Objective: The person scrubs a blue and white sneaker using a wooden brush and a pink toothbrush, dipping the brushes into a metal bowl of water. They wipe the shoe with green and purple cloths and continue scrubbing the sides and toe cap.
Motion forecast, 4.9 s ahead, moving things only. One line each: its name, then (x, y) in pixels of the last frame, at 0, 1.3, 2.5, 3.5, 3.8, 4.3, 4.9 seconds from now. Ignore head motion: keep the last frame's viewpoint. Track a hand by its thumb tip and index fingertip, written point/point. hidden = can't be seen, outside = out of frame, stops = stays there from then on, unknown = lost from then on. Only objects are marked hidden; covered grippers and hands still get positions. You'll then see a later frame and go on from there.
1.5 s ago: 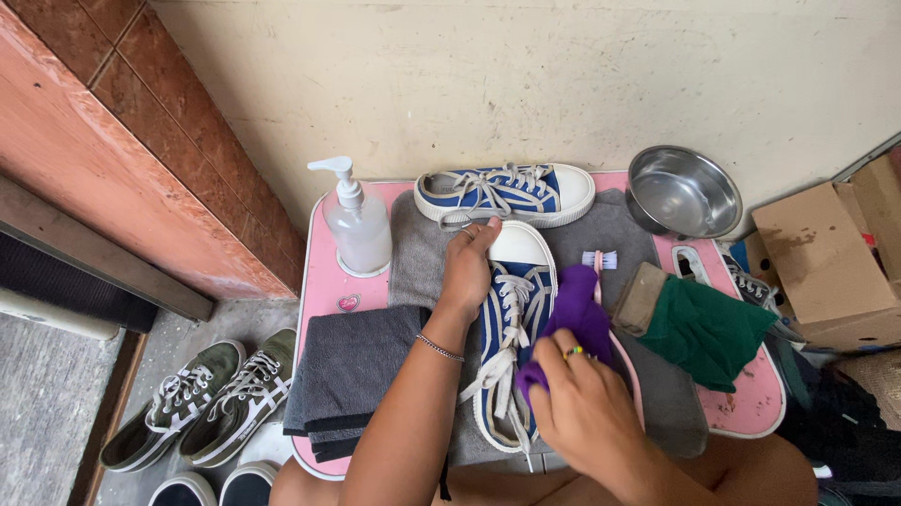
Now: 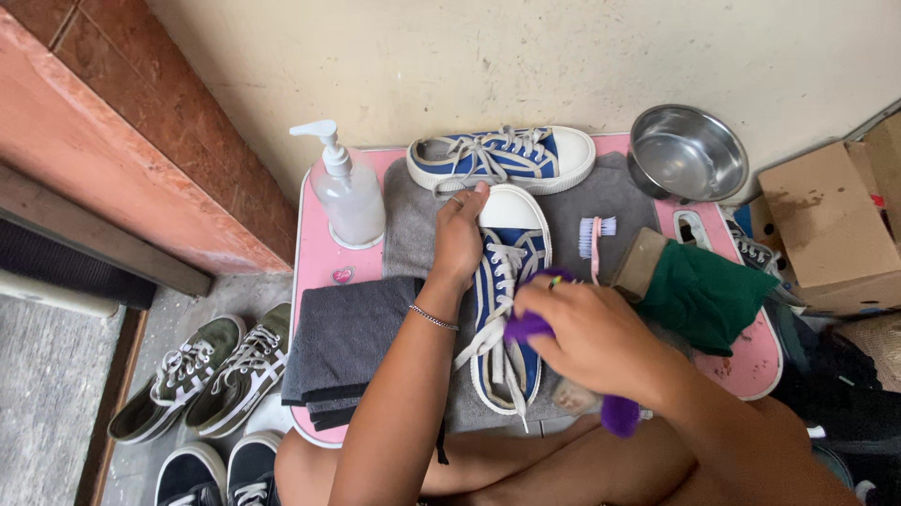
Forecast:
blue and white sneaker: (508, 299) (514, 291) (512, 289) (513, 292) (515, 299) (514, 295) (513, 277)
purple cloth: (560, 326) (590, 235) (590, 235) (559, 362) (543, 227) (555, 226) (618, 244)
wooden brush with black bristles: (574, 395) hidden (666, 221) stops
left hand: (482, 183)/(489, 206) (484, 176)/(483, 204) (482, 177)/(484, 200) (474, 178)/(483, 200) (483, 173)/(492, 194) (489, 172)/(501, 192) (468, 166)/(473, 192)
right hand: (543, 324)/(522, 306) (489, 454)/(499, 433) (561, 315)/(562, 241) (564, 345)/(527, 328) (568, 237)/(571, 185) (569, 235)/(554, 183) (635, 231)/(615, 209)

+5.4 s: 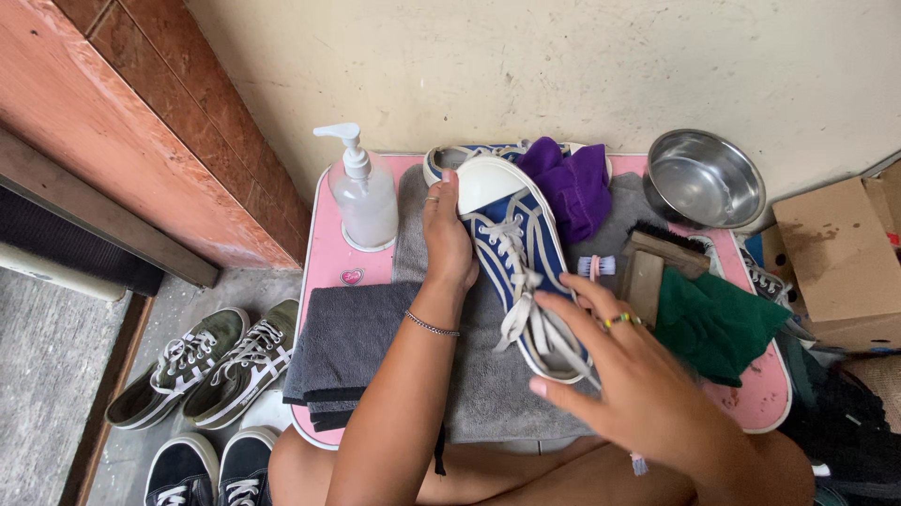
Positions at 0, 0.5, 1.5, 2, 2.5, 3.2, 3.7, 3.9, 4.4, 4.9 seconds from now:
blue and white sneaker: (521, 267) (577, 222) (536, 230) (538, 241) (539, 250) (548, 253) (545, 248) (523, 226) (503, 211) (500, 209)
pink toothbrush: (594, 284) (594, 284) (594, 284) (594, 284) (594, 284) (594, 284) (594, 284) (594, 284) (619, 360) (646, 319)
left hand: (449, 175)/(457, 190) (493, 188)/(510, 166) (508, 205)/(564, 197) (529, 204)/(575, 214) (520, 217)/(552, 231) (530, 221)/(562, 239) (535, 216)/(567, 231) (497, 198)/(534, 199) (446, 190)/(544, 193) (448, 188)/(545, 200)
right hand: (535, 377)/(539, 294) (593, 318)/(623, 262) (663, 248)/(666, 229) (633, 280)/(634, 266) (585, 314)/(564, 290) (604, 286)/(574, 273) (597, 272)/(599, 262) (640, 327)/(651, 319) (624, 394)/(630, 353) (687, 359)/(685, 348)

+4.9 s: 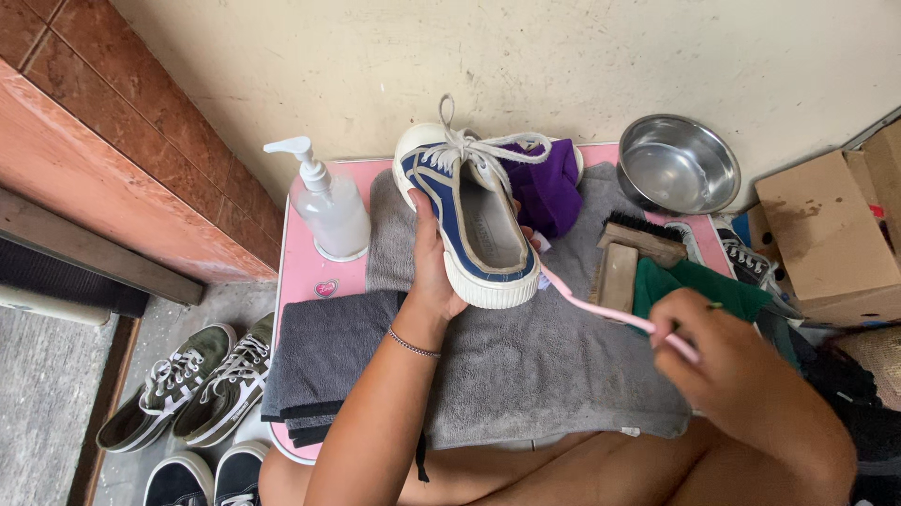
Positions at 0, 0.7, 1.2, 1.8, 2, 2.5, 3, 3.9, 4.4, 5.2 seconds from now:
pink toothbrush: (619, 316) (726, 201) (734, 190) (718, 222) (716, 223) (727, 204) (714, 218) (676, 258) stops
left hand: (412, 196)/(511, 201) (424, 201)/(512, 204) (423, 199)/(508, 199) (427, 201)/(511, 205) (426, 201)/(513, 211) (426, 199)/(509, 199) (425, 200)/(506, 204) (425, 198)/(510, 203) (423, 193)/(512, 205) (443, 202)/(513, 196)
right hand: (664, 354)/(661, 343) (743, 229)/(745, 213) (763, 223)/(750, 213) (731, 238)/(741, 232) (728, 240)/(737, 232) (757, 250)/(724, 244) (726, 274)/(700, 265) (673, 303)/(690, 271) unknown

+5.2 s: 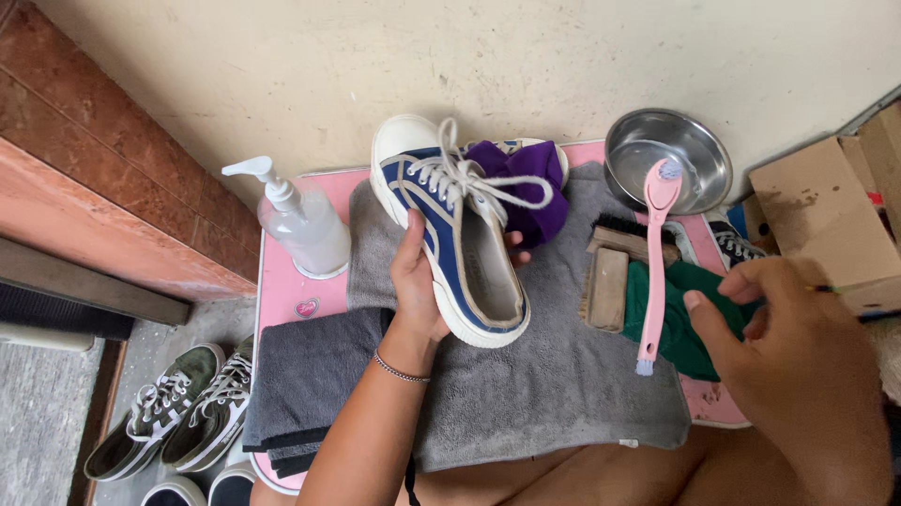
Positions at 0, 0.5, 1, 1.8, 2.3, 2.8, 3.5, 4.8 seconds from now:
blue and white sneaker: (450, 231) (446, 229) (449, 230) (450, 227) (443, 222) (450, 220) (478, 230) (469, 228)
pink toothbrush: (656, 264) (638, 254) (639, 253) (702, 233) (584, 327) (590, 347) (579, 318) (599, 363)
left hand: (412, 215)/(486, 205) (421, 218)/(480, 200) (420, 217)/(483, 202) (424, 222)/(481, 200) (415, 218)/(453, 195) (415, 217)/(468, 194) (451, 236)/(507, 220) (439, 217)/(491, 192)
right hand: (698, 303)/(727, 295) (624, 280)/(670, 302) (622, 274)/(644, 281) (729, 299)/(726, 243) (670, 367)/(633, 335) (665, 405)/(632, 353) (634, 352)/(599, 320) (655, 404)/(623, 384)

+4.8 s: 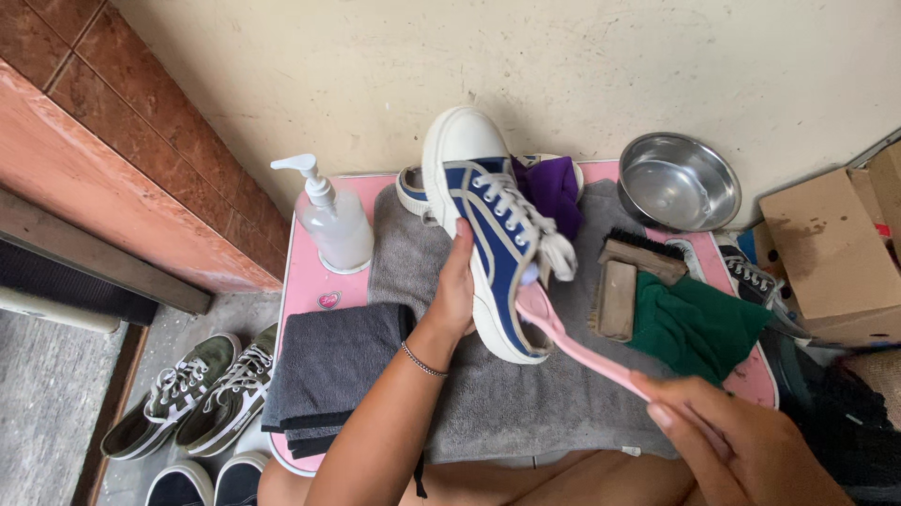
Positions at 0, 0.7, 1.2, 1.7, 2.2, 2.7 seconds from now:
pink toothbrush: (608, 367) (568, 317) (576, 327) (597, 339) (610, 336) (601, 345)
right hand: (660, 409)/(630, 390) (588, 354)/(579, 333) (607, 370)/(594, 349) (643, 383)/(615, 375) (654, 373)/(624, 360) (638, 390)/(626, 364)

